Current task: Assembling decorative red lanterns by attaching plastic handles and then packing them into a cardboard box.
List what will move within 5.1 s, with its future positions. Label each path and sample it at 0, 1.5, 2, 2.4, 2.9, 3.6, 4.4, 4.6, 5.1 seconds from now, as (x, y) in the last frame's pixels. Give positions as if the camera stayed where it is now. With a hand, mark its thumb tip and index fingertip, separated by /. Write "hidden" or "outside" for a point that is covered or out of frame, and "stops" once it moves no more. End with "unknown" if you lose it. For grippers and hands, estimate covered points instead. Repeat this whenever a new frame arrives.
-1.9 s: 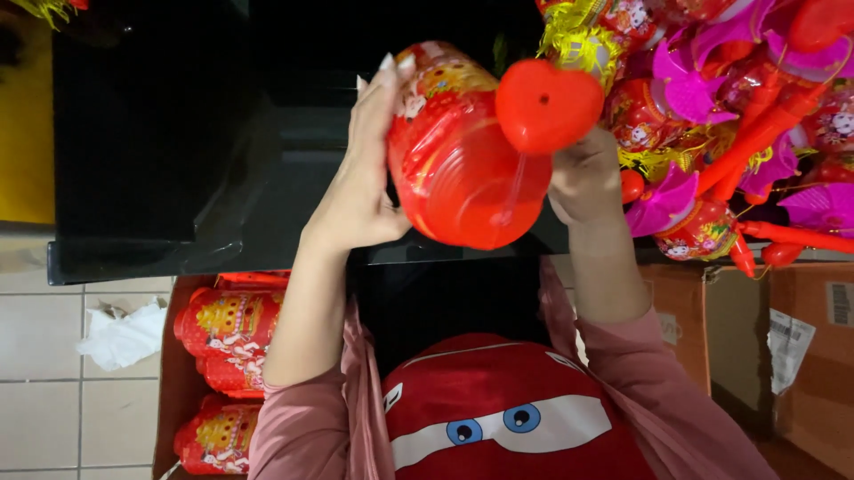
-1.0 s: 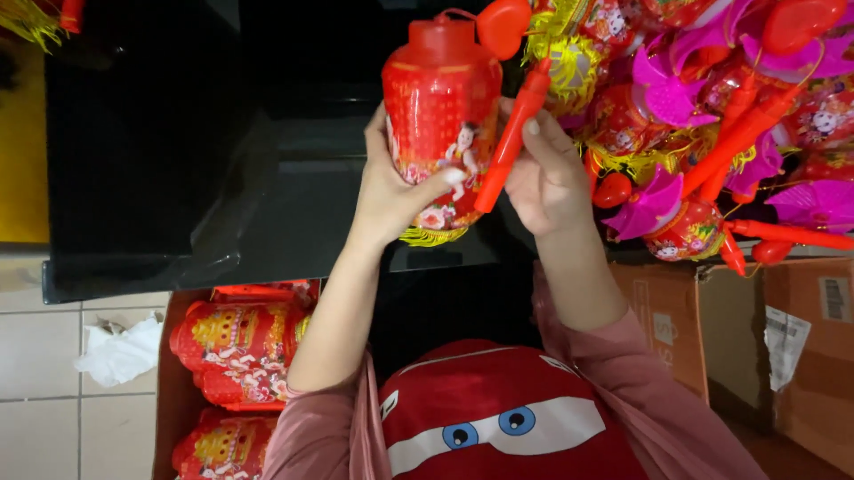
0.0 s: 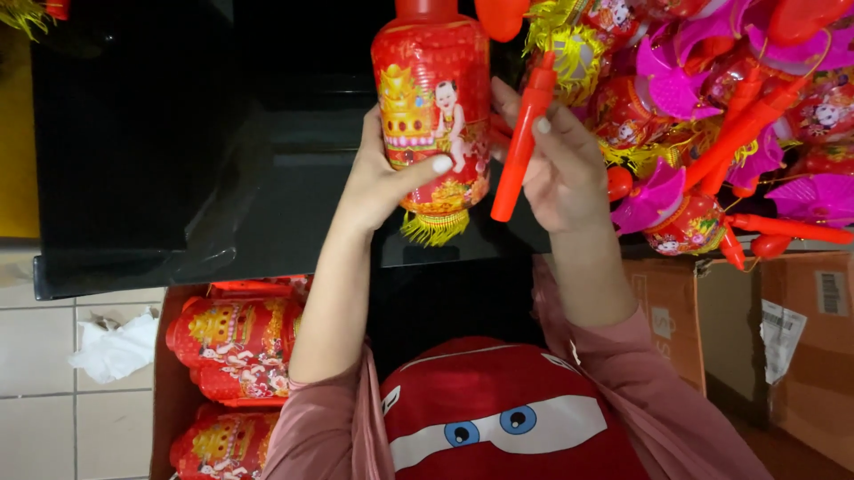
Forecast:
red printed lantern with yellow tassel: (432, 109) (434, 177) (364, 143) (348, 148) (360, 125) stops
red plastic handle tube: (522, 147) (514, 162) (498, 142) (474, 152) (490, 150) (478, 168) (471, 169) (474, 173) (467, 172)
left hand: (442, 164)/(403, 102) (437, 191)/(410, 140) (345, 175)/(358, 135) (346, 142)/(348, 147) (446, 217)/(447, 181) (468, 146)/(476, 128) (465, 156)/(472, 137) (461, 153)/(469, 136) (461, 147)/(468, 129)
right hand: (536, 126)/(515, 110) (518, 206)/(508, 194) (505, 130)/(485, 106) (477, 136)/(462, 127) (507, 124)/(477, 178) (484, 158)/(468, 176) (480, 156)/(465, 189) (478, 159)/(464, 186) (473, 159)/(460, 186)

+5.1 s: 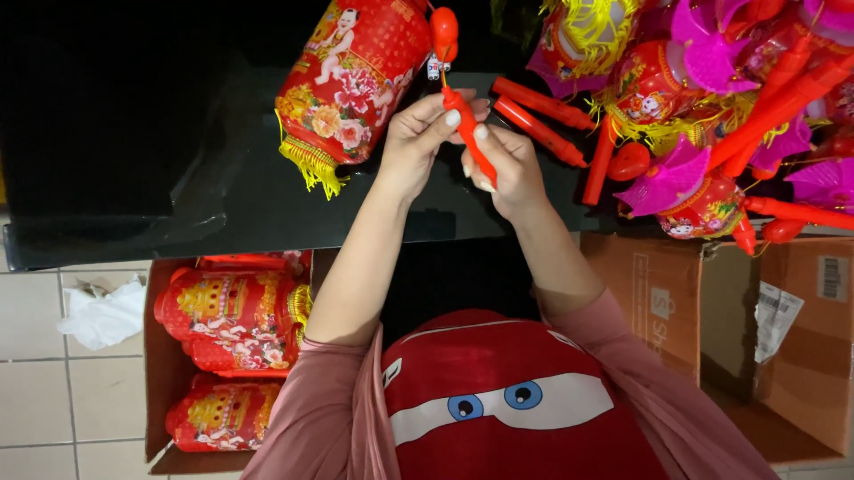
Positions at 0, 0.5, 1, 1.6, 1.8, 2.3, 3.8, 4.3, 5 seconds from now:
red plastic handle tube: (471, 140) (466, 135) (466, 125) (469, 125) (465, 123) (467, 129) (414, 130) (428, 127) (431, 130)
blue and white battery: (434, 67) (434, 67) (434, 67) (434, 67) (434, 67) (434, 67) (415, 56) (438, 85) hidden
blue and white battery: (446, 63) (446, 63) (446, 63) (446, 63) (446, 63) (446, 63) (450, 33) (461, 58) (477, 93)
left hand: (466, 112)/(474, 92) (432, 110)/(446, 89) (422, 107)/(434, 81) (423, 103)/(435, 78) (427, 105)/(439, 79) (423, 99)/(437, 76) (395, 92)/(400, 99) (427, 103)/(407, 99) (436, 112)/(407, 104)
right hand: (478, 127)/(463, 155) (482, 156)/(482, 146) (513, 150)/(491, 128) (493, 151)/(499, 129) (504, 144)/(482, 146) (497, 155)/(486, 140) (417, 67)/(441, 59) (462, 85)/(458, 76) (501, 109)/(465, 84)

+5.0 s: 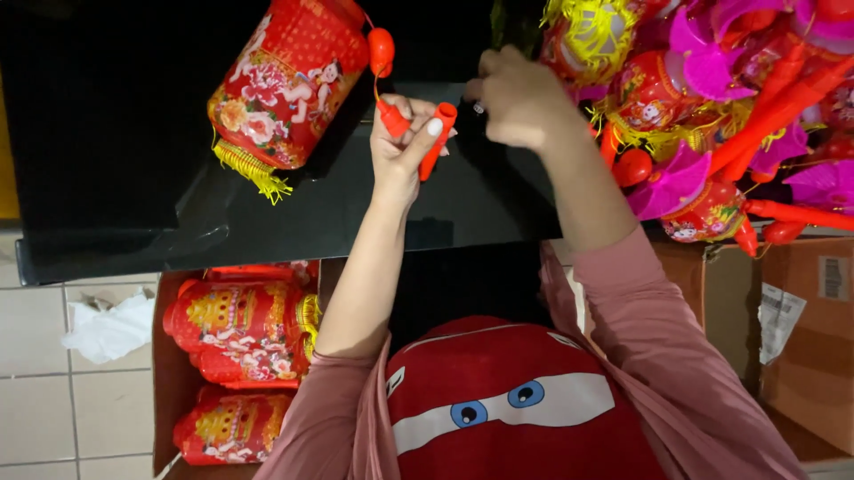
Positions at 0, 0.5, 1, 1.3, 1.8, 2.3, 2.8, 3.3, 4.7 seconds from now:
red plastic handle tube: (435, 141) (436, 141) (440, 146) (433, 140) (453, 111) (465, 129) (469, 130) (468, 121) (463, 121)
blue and white battery: (479, 105) (469, 58) (463, 93) (448, 95) hidden hidden hidden hidden hidden
left hand: (439, 124)/(411, 116) (439, 123)/(411, 116) (446, 126)/(415, 117) (429, 114)/(407, 109) (425, 95)/(432, 103) (424, 78)/(440, 72) (431, 83)/(432, 75) (442, 90)/(437, 66) (453, 99)/(449, 73)
right hand: (502, 120)/(466, 96) (474, 51)/(486, 34) (465, 88)/(465, 64) (453, 122)/(447, 96) (460, 133)/(461, 92) (467, 132)/(467, 98) (470, 133)/(470, 106) (463, 132)/(476, 111) (465, 138)/(471, 122)

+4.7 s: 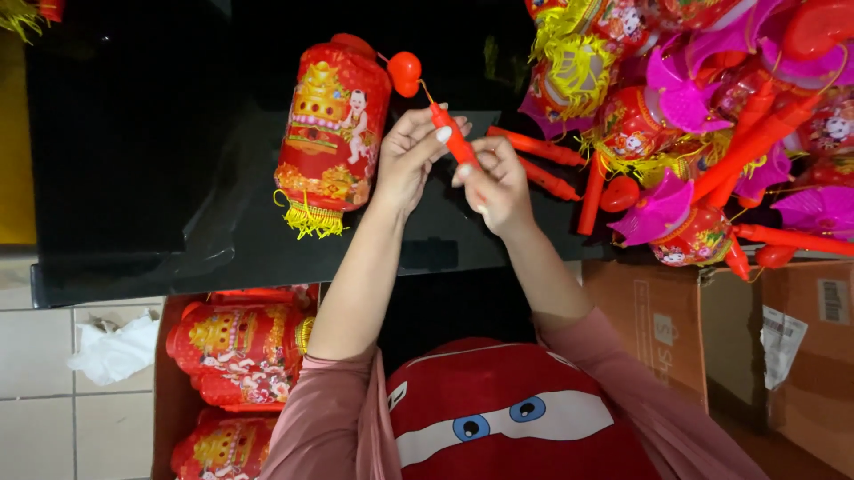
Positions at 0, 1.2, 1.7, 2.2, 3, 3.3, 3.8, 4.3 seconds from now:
red plastic handle tube: (460, 149) (465, 152) (463, 153) (462, 152) (468, 169) (469, 176) (461, 171) (470, 174)
left hand: (451, 130)/(446, 106) (458, 132)/(453, 107) (456, 131)/(454, 104) (448, 130)/(446, 104) (454, 140)/(455, 119) (452, 141)/(456, 117) (449, 139)/(444, 123) (458, 139)/(462, 125)
right hand: (463, 166)/(469, 150) (458, 165)/(466, 151) (450, 171)/(468, 148) (444, 171)/(465, 139) (477, 153)/(450, 153) (475, 155)/(460, 152) (468, 156)/(452, 151) (470, 158)/(446, 165)

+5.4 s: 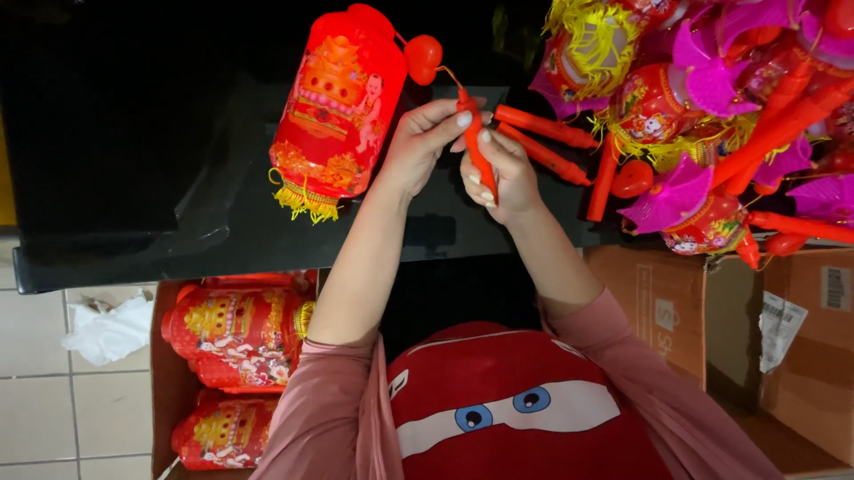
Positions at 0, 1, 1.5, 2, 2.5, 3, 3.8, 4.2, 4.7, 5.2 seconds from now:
red printed lantern with yellow tassel: (339, 107) (381, 94) (441, 104) (442, 108) (447, 128) (453, 129) (443, 126) stops
red plastic handle tube: (480, 153) (522, 128) (541, 123) (544, 124) (546, 168) (547, 147) (527, 128) stops
left hand: (472, 112)/(481, 101) (371, 181)/(334, 111) (429, 194)/(388, 114) (430, 196)/(393, 118) (394, 188)/(423, 131) (448, 205)/(414, 125) (406, 164)/(419, 126) (404, 165)/(419, 131) stops
right hand: (482, 129)/(463, 151) (542, 113)/(491, 111) (569, 114)/(506, 114) (569, 116)/(510, 117) (560, 170)/(512, 142) (565, 142)/(511, 133) (550, 129)/(501, 129) stops

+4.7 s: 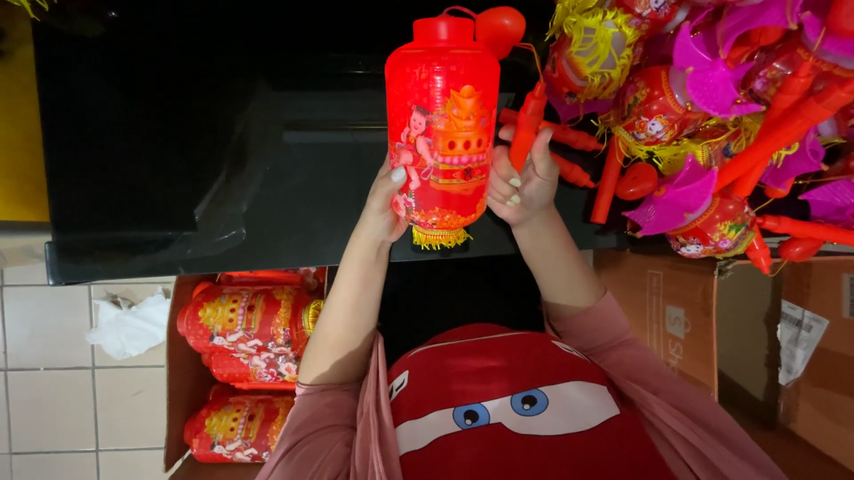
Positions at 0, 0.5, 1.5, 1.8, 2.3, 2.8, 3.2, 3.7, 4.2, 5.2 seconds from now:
red printed lantern with yellow tassel: (442, 133) (442, 133) (440, 133) (445, 141) (470, 192) (445, 146) (425, 119) (441, 133) stops
red plastic handle tube: (526, 133) (525, 133) (525, 133) (531, 162) (564, 217) (562, 157) (520, 151) (511, 152) stops
left hand: (406, 168)/(420, 137) (404, 171)/(420, 138) (405, 174)/(421, 140) (422, 229)/(400, 113) (455, 216)/(457, 183) (425, 260)/(432, 172) (371, 142)/(417, 125) (392, 146)/(430, 143) stops
right hand: (548, 133)/(500, 131) (548, 134)/(501, 129) (548, 134)/(499, 131) (529, 189)/(514, 159) (555, 232)/(557, 210) (568, 174)/(552, 152) (546, 121)/(505, 115) (529, 128)/(495, 118) stops

